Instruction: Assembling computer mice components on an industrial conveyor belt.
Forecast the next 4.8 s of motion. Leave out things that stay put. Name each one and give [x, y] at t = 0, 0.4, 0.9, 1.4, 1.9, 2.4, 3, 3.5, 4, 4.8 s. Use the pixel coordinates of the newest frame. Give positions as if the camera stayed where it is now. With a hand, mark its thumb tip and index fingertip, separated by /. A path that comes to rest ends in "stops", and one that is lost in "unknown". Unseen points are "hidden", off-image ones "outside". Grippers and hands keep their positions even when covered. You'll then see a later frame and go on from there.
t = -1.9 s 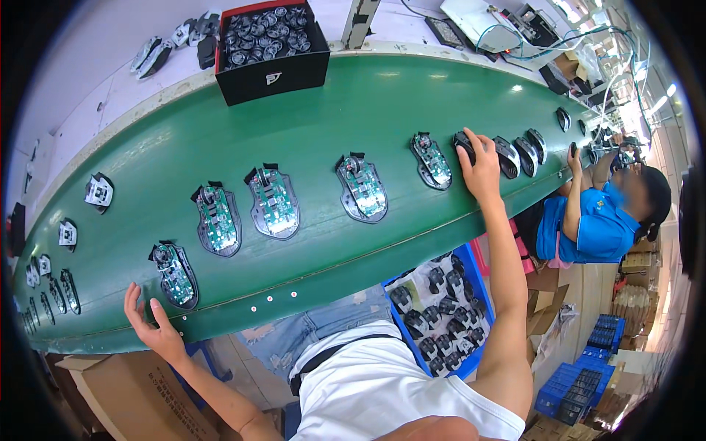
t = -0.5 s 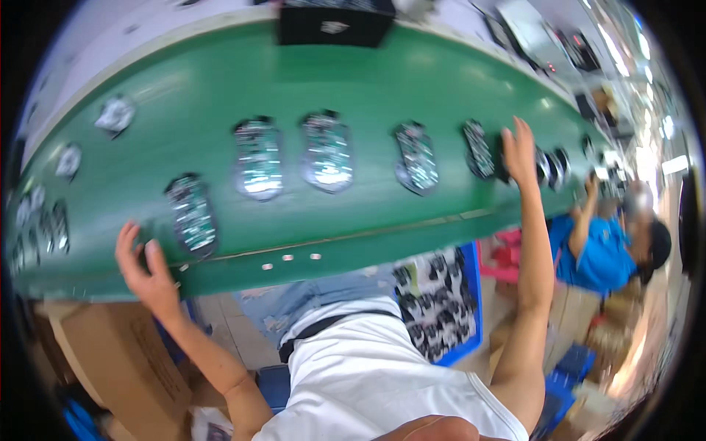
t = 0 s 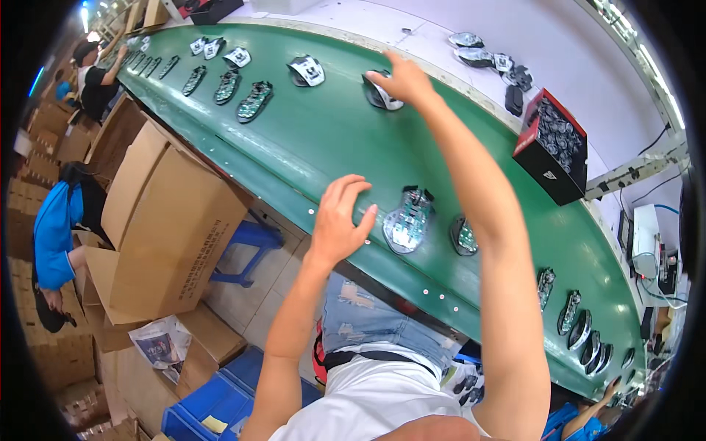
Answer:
black and silver mouse top shell: [383, 92] [403, 95] [590, 316] [572, 309] stops
black and silver mouse top shell: [307, 72] [307, 72] [307, 72] [307, 72] [307, 72] [307, 72] [303, 78] [580, 279] [553, 290] [553, 296]
left hand: [372, 208]/[367, 187] [364, 205]/[361, 184] [357, 205]/[359, 187] [355, 204]/[356, 186] [359, 204]/[361, 184] [369, 211]/[366, 191] [363, 204]/[365, 188] [364, 207]/[365, 190] unknown
right hand: [367, 75]/[384, 54] [392, 91]/[390, 69] [584, 311]/[598, 302] [579, 307]/[586, 297] [582, 300]/[587, 295] [507, 170]/[502, 160] [303, 81]/[293, 73] [579, 284]/[590, 262] [547, 291]/[566, 277] [568, 289]/[576, 277]

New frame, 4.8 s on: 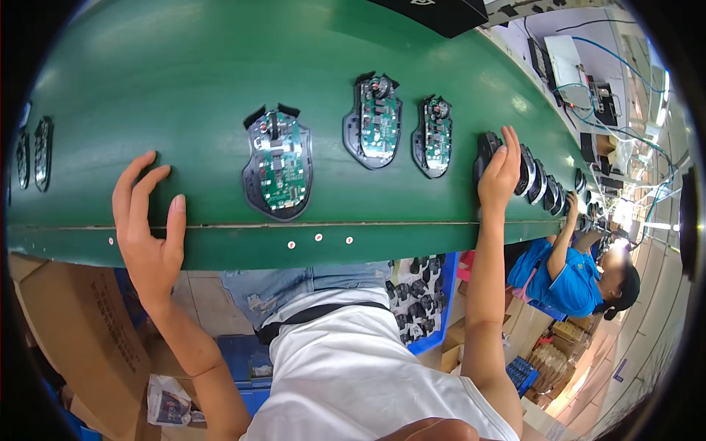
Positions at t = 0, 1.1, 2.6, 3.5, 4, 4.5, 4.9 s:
black and silver mouse top shell: hidden hidden [456, 122] [438, 119] [431, 122] [430, 136] [435, 133]
left hand: [172, 197]/[162, 170] [201, 167]/[177, 144] [158, 194]/[150, 171] [151, 200]/[146, 175] [155, 203]/[146, 179] [156, 198]/[149, 174] [158, 198]/[151, 175]

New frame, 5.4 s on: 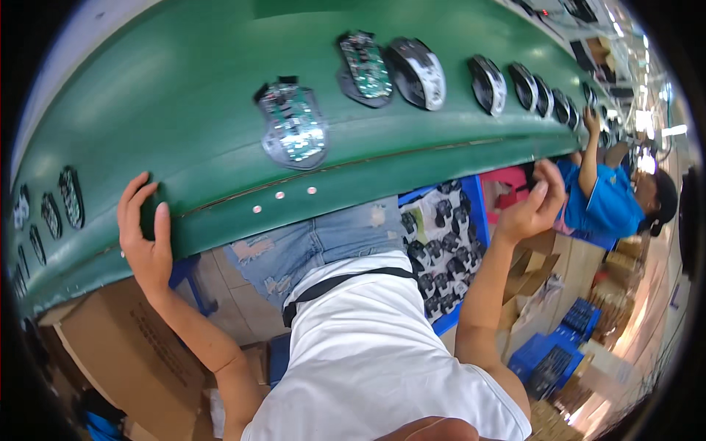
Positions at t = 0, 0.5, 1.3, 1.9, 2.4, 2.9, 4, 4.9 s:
black and silver mouse top shell: hidden [399, 222] [453, 179] [409, 55] [396, 50] [385, 61] [394, 62] [435, 90]
left hand: [159, 204]/[153, 184] [151, 201]/[148, 187] [167, 205]/[160, 189] [176, 208]/[165, 192] [174, 208]/[164, 193] [176, 211]/[164, 195] [168, 211]/[158, 193] outside
right hand: [543, 180]/[546, 165] [393, 236]/[411, 216] [446, 204]/[477, 159] [406, 69]/[437, 43] [396, 60]/[418, 30] [386, 71]/[404, 39] [376, 41]/[375, 18] [416, 258]/[429, 245]

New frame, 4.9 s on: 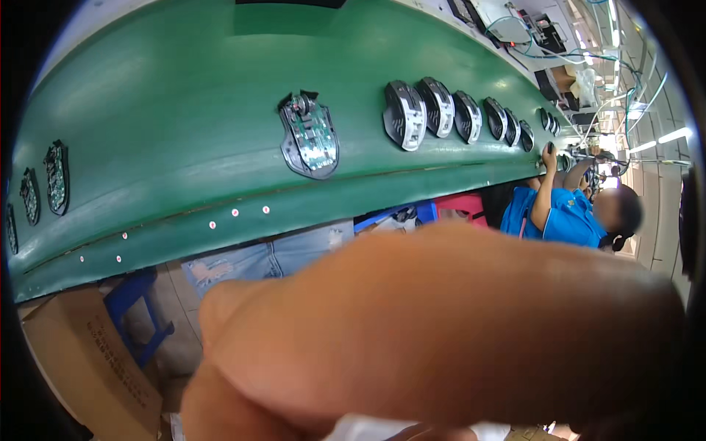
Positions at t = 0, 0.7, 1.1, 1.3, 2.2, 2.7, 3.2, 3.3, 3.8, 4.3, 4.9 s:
black and silver mouse top shell: hidden hidden hidden hidden hidden [402, 252] [363, 230] [370, 193] [324, 116] [338, 130] [329, 133]
left hand: outside outside [285, 435]/[363, 399] [277, 423]/[360, 389] [371, 333]/[423, 313] [350, 286]/[375, 266] [379, 262]/[348, 179] [383, 240]/[345, 153] [226, 191]/[206, 156] [228, 206]/[212, 172] [229, 212]/[213, 177]
right hand: [385, 285]/[398, 272] [389, 267]/[407, 261] [391, 277]/[399, 257] [387, 271]/[403, 254] [381, 267]/[381, 250] [399, 270]/[401, 245] [387, 270]/[380, 181] [365, 222]/[370, 144] [312, 114]/[329, 76] [325, 128]/[343, 92] [326, 119]/[338, 90]

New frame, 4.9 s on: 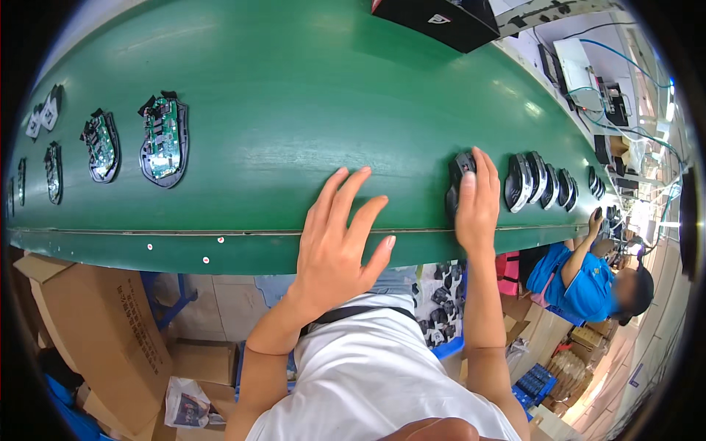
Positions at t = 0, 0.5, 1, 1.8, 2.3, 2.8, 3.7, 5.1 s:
black and silver mouse top shell: [461, 183] [463, 183] [476, 184] [515, 181] stops
mouse base with green circuit board: [164, 140] [164, 140] [164, 140] [164, 140] [222, 101] [367, 151] [388, 123] [415, 135]
small black scroll wheel: hidden hidden hidden hidden hidden hidden outside [421, 115]
left hand: [385, 237]/[381, 201] [380, 232]/[376, 200] [378, 228]/[374, 199] [288, 159]/[288, 128] [240, 101]/[216, 67] [391, 121]/[383, 91] [384, 151]/[374, 81] [426, 123]/[419, 107]
right hand: [470, 175]/[482, 151] [475, 160]/[477, 135] [481, 151]/[474, 139] [414, 156]/[426, 126] [361, 166]/[366, 132] outside outside [427, 134]/[434, 114]

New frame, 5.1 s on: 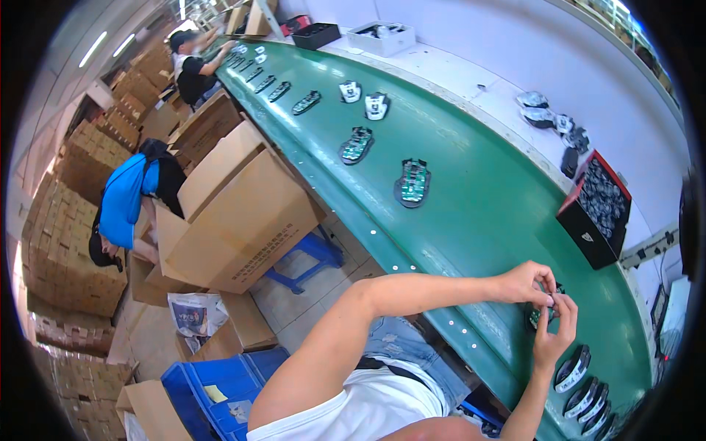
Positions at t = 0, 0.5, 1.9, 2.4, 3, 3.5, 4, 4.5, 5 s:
mouse base with green circuit board: [541, 312] [541, 312] [546, 312] [544, 318] [544, 321] [540, 319] [526, 314] [514, 310] [519, 311]
small black scroll wheel: [550, 295] [547, 296] [561, 302] [562, 304] [564, 308] [556, 308] [541, 299] [532, 297] [540, 298]
left hand: [550, 301]/[552, 292] [542, 292]/[541, 289] [513, 332]/[540, 318] [512, 336]/[537, 320] [509, 336]/[535, 322] [506, 335]/[533, 322] [517, 313]/[533, 292] [511, 303]/[531, 282] [500, 330]/[536, 283]
right hand: [547, 308]/[557, 297] [540, 304]/[556, 294] [558, 306]/[568, 298] [561, 306]/[570, 299] [562, 314]/[573, 305] [554, 314]/[563, 308] [538, 308]/[548, 290] [530, 306]/[542, 292] [543, 301]/[552, 291]

